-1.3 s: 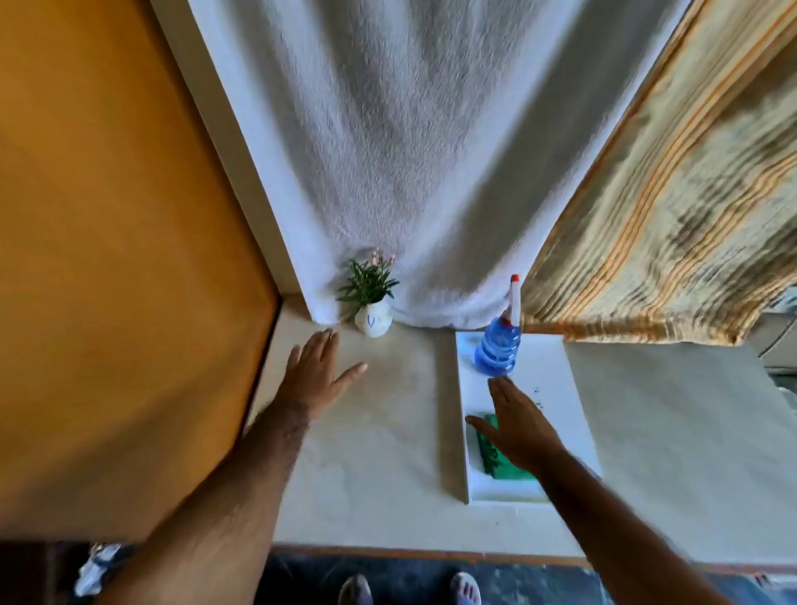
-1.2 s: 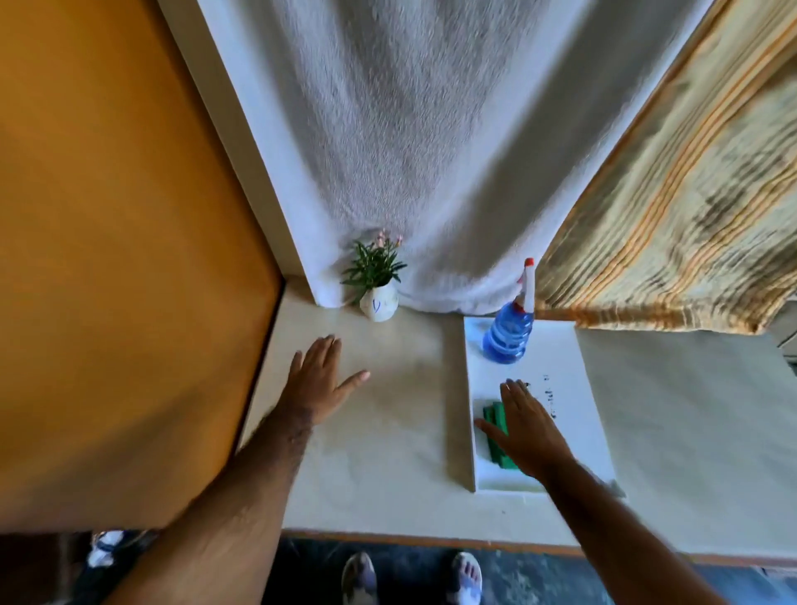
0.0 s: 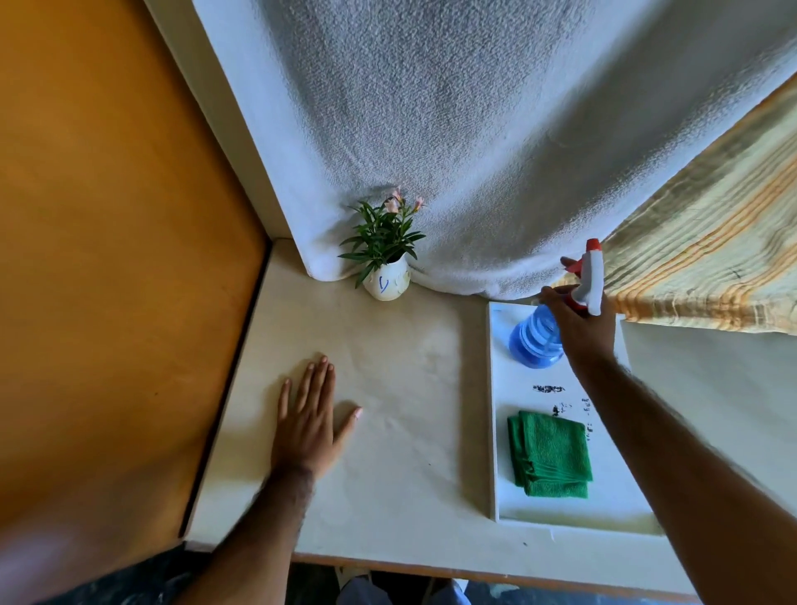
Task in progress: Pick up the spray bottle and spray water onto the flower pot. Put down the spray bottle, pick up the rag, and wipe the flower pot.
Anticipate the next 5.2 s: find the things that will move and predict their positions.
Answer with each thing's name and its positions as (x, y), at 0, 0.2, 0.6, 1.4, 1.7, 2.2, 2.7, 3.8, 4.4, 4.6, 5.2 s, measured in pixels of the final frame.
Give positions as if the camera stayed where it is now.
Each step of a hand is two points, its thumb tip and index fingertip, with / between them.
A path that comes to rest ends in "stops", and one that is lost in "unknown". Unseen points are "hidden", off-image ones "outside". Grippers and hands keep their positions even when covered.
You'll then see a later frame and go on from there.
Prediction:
blue spray bottle: (550, 327) (521, 341) (426, 393) (422, 391) (422, 393) (483, 343) (558, 324) (566, 329) stops
green folded rag: (550, 454) (550, 454) (550, 454) (550, 454) (550, 454) (550, 454) (550, 454) (544, 450) (405, 339) (374, 304) (361, 306)
right hand: (545, 293)/(553, 279) (504, 305)/(505, 284) (400, 342)/(402, 336) (392, 327)/(401, 341) (391, 328)/(403, 342) (488, 294)/(489, 290) (566, 277)/(573, 285) (551, 496)/(544, 437) (432, 350)/(412, 329) (392, 314)/(375, 294) (382, 317)/(365, 300)

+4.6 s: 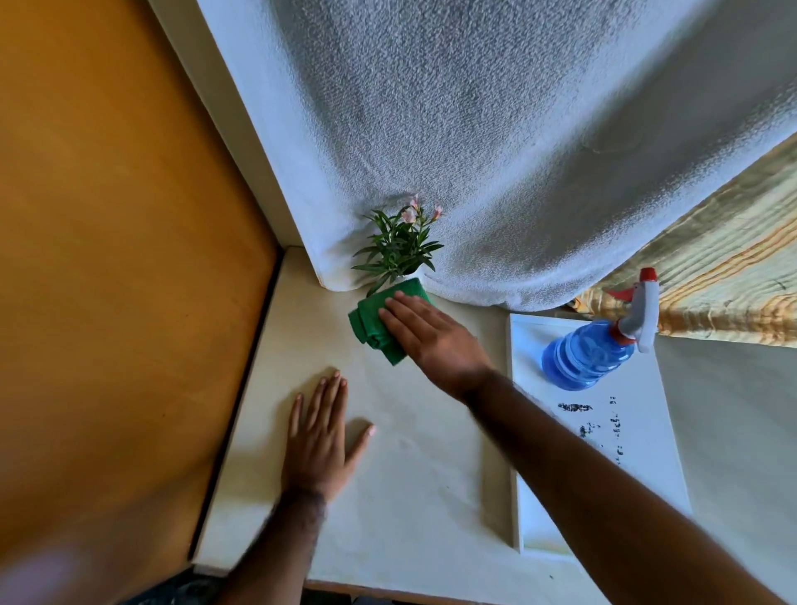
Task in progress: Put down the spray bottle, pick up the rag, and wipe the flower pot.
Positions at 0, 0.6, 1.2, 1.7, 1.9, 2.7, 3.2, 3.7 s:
green folded rag: (390, 319) (371, 312) (375, 317) (381, 310) (380, 316) (388, 312) (421, 338) (585, 465)
right hand: (409, 330)/(391, 308) (398, 332)/(380, 313) (400, 332)/(380, 315) (402, 326)/(386, 312) (402, 330)/(384, 317) (411, 327)/(394, 312) (452, 353)/(424, 325) (604, 484)/(577, 435)

